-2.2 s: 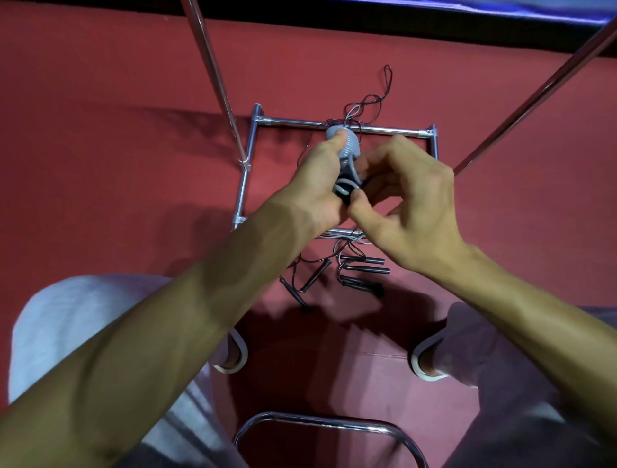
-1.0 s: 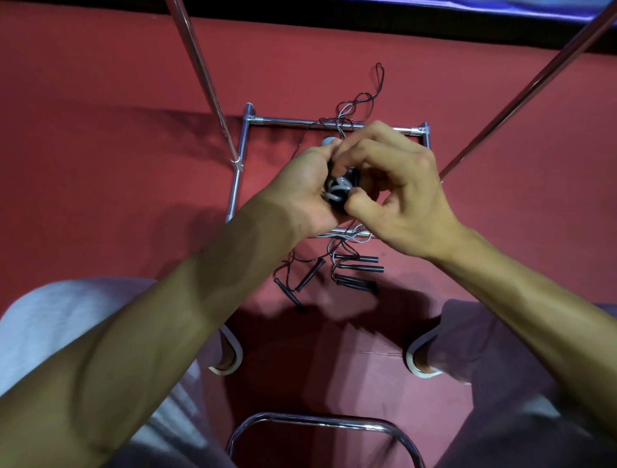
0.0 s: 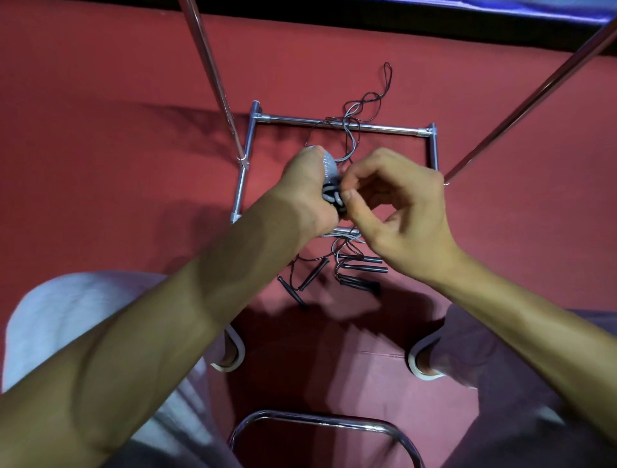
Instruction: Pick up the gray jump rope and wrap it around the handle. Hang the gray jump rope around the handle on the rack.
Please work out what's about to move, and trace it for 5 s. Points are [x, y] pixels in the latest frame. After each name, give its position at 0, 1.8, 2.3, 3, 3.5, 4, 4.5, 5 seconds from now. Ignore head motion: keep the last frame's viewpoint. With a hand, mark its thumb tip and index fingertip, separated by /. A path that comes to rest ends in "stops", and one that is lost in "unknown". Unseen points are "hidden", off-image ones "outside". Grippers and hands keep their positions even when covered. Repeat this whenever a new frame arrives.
gray jump rope wound around its handles: [330, 178] [355, 247] [295, 262] [301, 239] [333, 201] outside hidden hidden
left hand: [330, 164]/[342, 172] [369, 251]/[338, 248] [363, 245]/[345, 260] [363, 205]/[358, 223] [365, 134]/[361, 144] outside unknown
right hand: [354, 192]/[349, 189] [376, 238]/[371, 262] [366, 223]/[405, 248] [373, 193]/[384, 225] [375, 140]/[384, 138] outside unknown

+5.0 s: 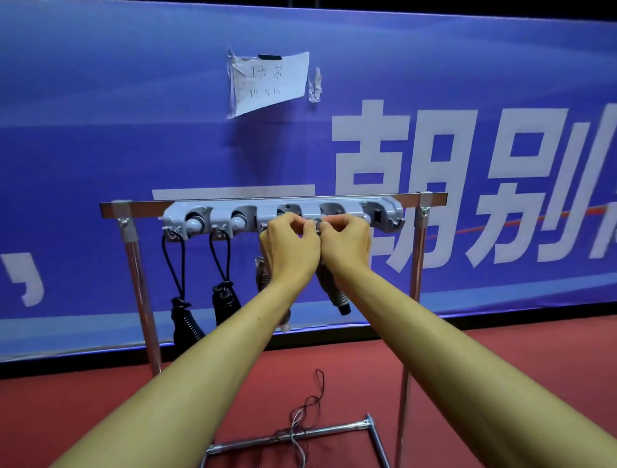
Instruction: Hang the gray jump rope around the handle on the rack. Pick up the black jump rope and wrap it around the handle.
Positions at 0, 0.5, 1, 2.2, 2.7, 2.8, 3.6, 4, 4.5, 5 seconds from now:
gray jump rope wound around its handles: [333, 287] [317, 288] [307, 274] hidden hidden hidden hidden hidden hidden hidden
left hand: [307, 221]/[312, 229] [307, 237]/[305, 272] outside/[286, 462] outside outside outside outside outside [292, 462]/outside [276, 446]/[278, 467]
right hand: [325, 222]/[321, 221] [315, 231]/[315, 252] [316, 461]/[333, 451] outside outside outside outside outside outside outside

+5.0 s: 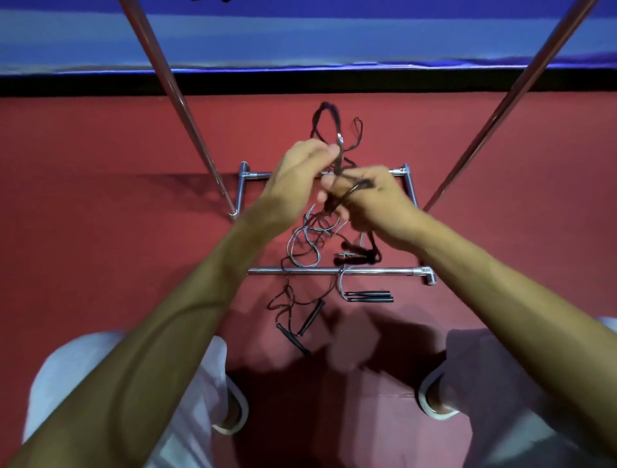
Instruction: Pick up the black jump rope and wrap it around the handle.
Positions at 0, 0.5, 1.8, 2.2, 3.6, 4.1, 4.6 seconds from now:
black jump rope: [355, 232] [424, 208] [409, 201] [403, 200] hidden hidden hidden
loose gray jump rope with black handles: [316, 241] [316, 241] [316, 241] [332, 244] hidden [355, 257] hidden
left hand: [335, 147]/[334, 174] [336, 209]/[301, 213] [308, 277]/[296, 263] [321, 220]/[303, 235] unknown
right hand: [326, 178]/[324, 201] [490, 39]/[482, 59] [387, 113]/[393, 151] [416, 96]/[423, 137] unknown

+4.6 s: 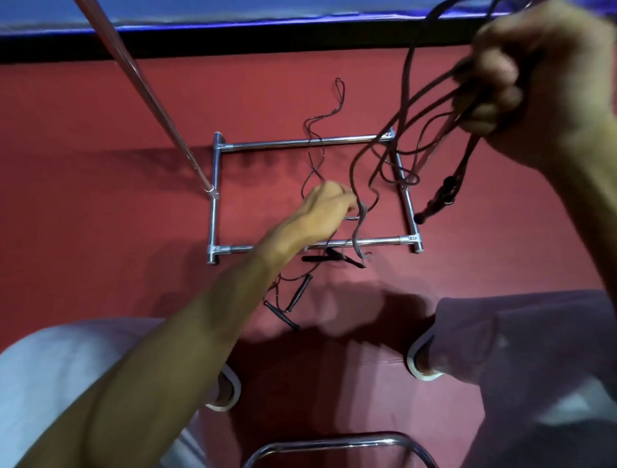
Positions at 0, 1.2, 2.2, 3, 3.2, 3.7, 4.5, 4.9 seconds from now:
black jump rope: hidden [388, 229] [411, 192] [372, 218] [348, 197] [290, 235] [282, 233] [315, 229]
loose gray jump rope with black handles: hidden [317, 144] [297, 257] stops

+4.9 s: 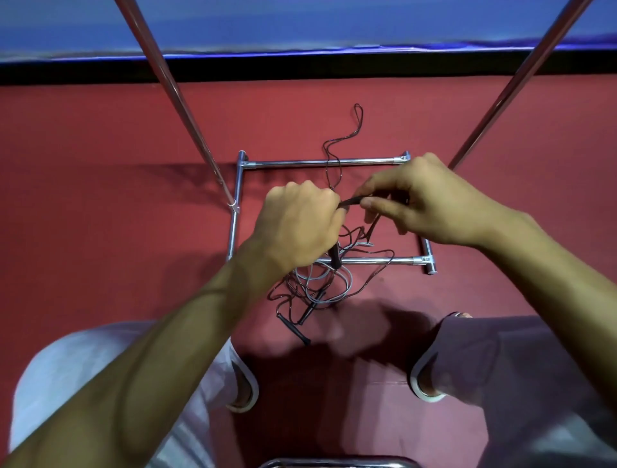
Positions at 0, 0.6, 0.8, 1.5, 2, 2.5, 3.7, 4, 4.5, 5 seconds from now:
black jump rope: [334, 246] [367, 186] [328, 148] [343, 250] [388, 168] [314, 147] [324, 173] [341, 203] [344, 269] [365, 240]
left hand: [342, 200]/[326, 206] [334, 163]/[338, 182] [283, 157]/[291, 164] [323, 198]/[303, 216] [342, 162]/[323, 187] [293, 189]/[290, 189] [285, 192]/[293, 201] [310, 164]/[306, 194] [318, 226]/[304, 234] [339, 192]/[312, 220]
right hand: [364, 202]/[359, 207] [368, 177]/[380, 194] [344, 212]/[353, 220] [364, 226]/[364, 218] [361, 186]/[379, 202] [340, 203]/[347, 213] [344, 215]/[361, 235] [359, 208]/[365, 219] [362, 241]/[359, 236] [356, 213]/[375, 226]

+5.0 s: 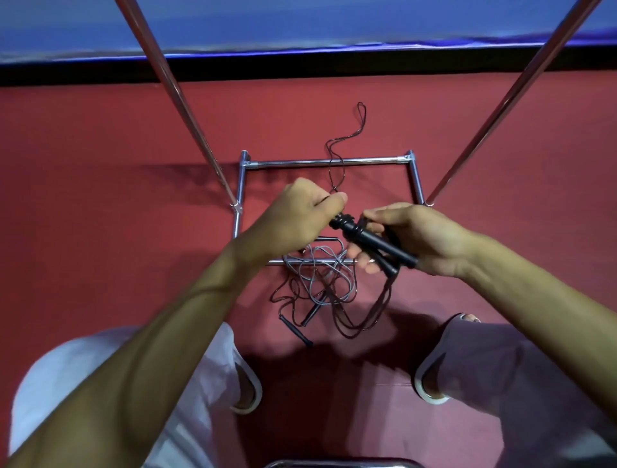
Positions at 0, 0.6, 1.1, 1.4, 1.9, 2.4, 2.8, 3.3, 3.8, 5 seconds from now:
black jump rope: [371, 243] [384, 234] [371, 181] [320, 157] [311, 169] [315, 170] [307, 166] [326, 187] [344, 220] [376, 233]
left hand: [344, 194]/[317, 223] [348, 189]/[352, 235] [329, 196]/[315, 207] [305, 204]/[286, 199] [294, 215]/[286, 203] [294, 214]/[285, 204] [288, 211]/[279, 200] [286, 192]/[289, 199] [320, 175]/[315, 199] [340, 188]/[320, 222]
right hand: [361, 215]/[381, 229] [357, 198]/[372, 217] [362, 199]/[375, 211] [362, 206]/[361, 203] [353, 216]/[349, 218] [358, 213]/[350, 234] [355, 216]/[367, 219] [368, 212]/[367, 225] [359, 213]/[368, 224] [358, 203]/[368, 219]

